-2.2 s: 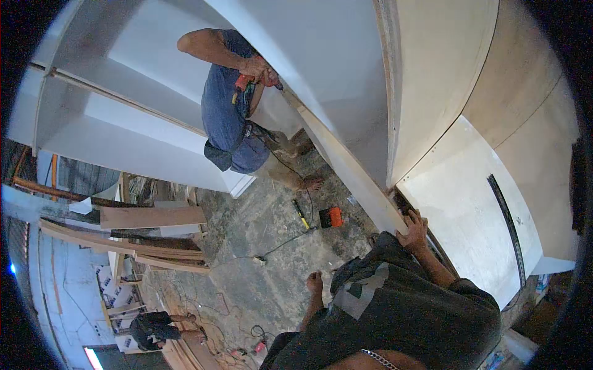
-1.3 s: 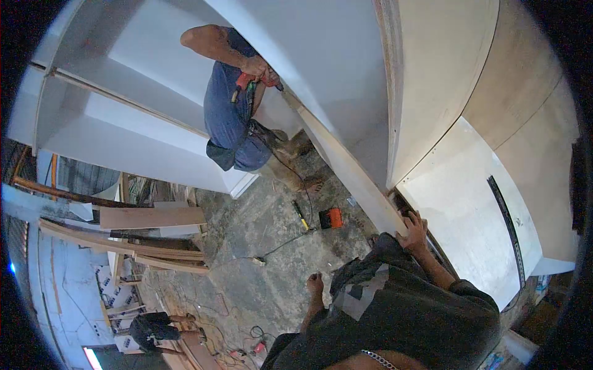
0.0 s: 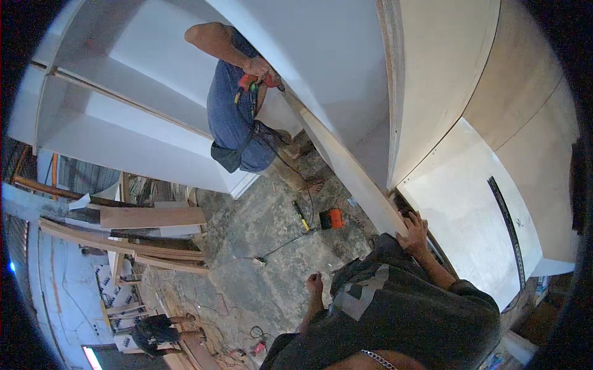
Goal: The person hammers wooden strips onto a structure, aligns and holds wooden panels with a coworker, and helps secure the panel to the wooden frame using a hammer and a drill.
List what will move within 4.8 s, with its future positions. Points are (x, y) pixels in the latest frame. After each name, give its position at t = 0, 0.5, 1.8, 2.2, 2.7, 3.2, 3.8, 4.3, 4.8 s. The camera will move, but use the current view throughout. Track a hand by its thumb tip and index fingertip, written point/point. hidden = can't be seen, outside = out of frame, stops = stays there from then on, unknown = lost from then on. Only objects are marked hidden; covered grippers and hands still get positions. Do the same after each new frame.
large light plywood panel: (349, 174) (350, 174) (349, 174) (348, 175) (344, 192) (338, 203) (335, 197) (335, 193) (341, 181)
left hand: (320, 269)/(319, 273) (320, 269)/(319, 273) (321, 269)/(320, 272) (322, 269)/(321, 272) (317, 271)/(315, 273) (318, 289)/(316, 289) (320, 287)/(324, 293) (321, 285)/(320, 286) (322, 280)/(322, 283)
right hand: (398, 233)/(406, 217) (398, 233)/(406, 216) (398, 232)/(406, 215) (398, 231)/(408, 215) (396, 231)/(405, 213) (384, 235)/(386, 223) (383, 236)/(381, 229) (383, 236)/(381, 229) (393, 226)/(402, 203)

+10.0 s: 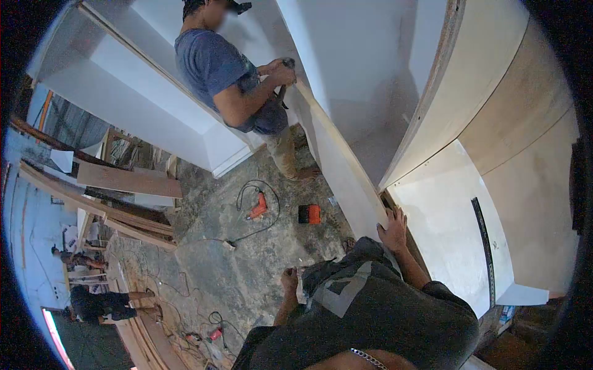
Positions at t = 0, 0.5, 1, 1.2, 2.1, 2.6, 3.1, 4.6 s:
large light plywood panel: (342, 170) (342, 170) (342, 169) (342, 169) (343, 168) (343, 168) (343, 169) (312, 168)
left hand: (295, 265)/(294, 268) (296, 263)/(295, 266) (294, 263)/(293, 266) (294, 263)/(293, 266) (296, 262)/(295, 265) (296, 262)/(296, 266) (297, 263)/(296, 266) (251, 308)/(261, 312)

